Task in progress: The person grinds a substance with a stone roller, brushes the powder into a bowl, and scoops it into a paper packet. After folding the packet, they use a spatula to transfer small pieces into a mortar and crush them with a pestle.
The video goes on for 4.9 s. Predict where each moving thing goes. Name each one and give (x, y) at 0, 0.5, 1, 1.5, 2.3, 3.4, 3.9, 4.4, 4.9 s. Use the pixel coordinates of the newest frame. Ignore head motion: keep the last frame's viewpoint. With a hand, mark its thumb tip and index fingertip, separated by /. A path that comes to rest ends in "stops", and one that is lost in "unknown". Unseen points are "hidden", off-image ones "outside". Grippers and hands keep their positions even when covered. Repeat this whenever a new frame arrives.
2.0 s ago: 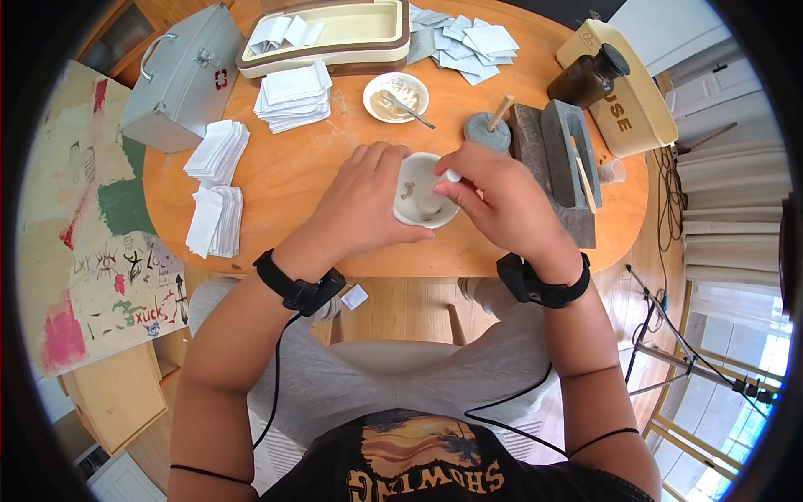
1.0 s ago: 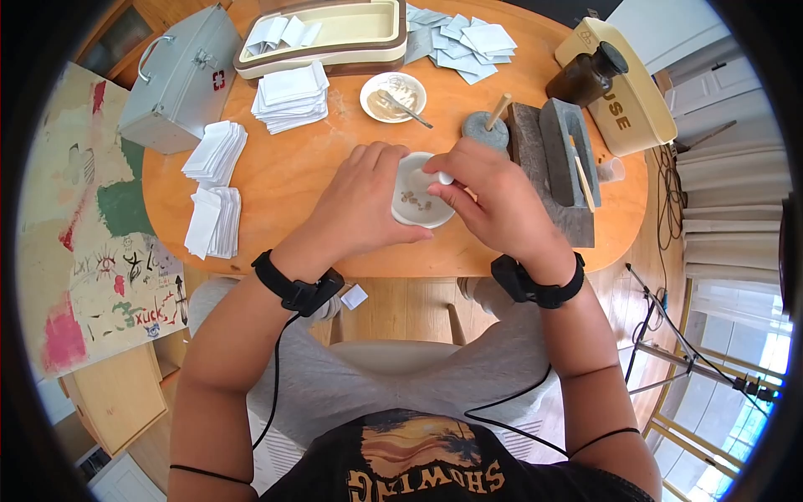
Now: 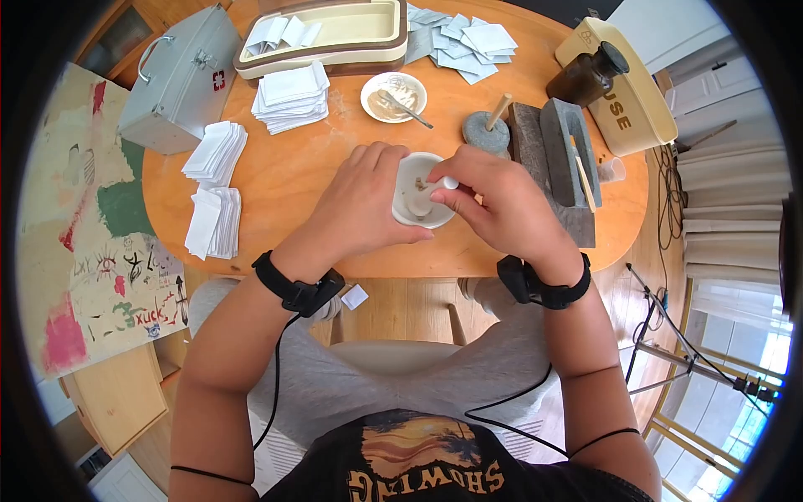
white ceramic pestle: (435, 193) (430, 188) (439, 177) (434, 183) (442, 184) (434, 194) (438, 181) (442, 174) (440, 187)

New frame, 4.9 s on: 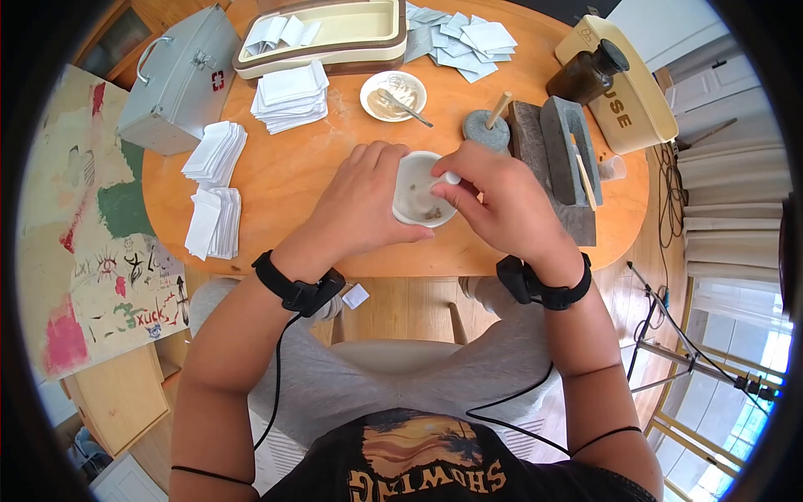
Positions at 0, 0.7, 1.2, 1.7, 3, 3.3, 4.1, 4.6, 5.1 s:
right hand: (438, 192)/(440, 177) (438, 191)/(441, 176) (441, 183)/(443, 165) (438, 188)/(442, 173) (435, 180)/(442, 162) (438, 177)/(447, 161) (434, 178)/(450, 168) (419, 186)/(439, 174) (433, 176)/(452, 170)

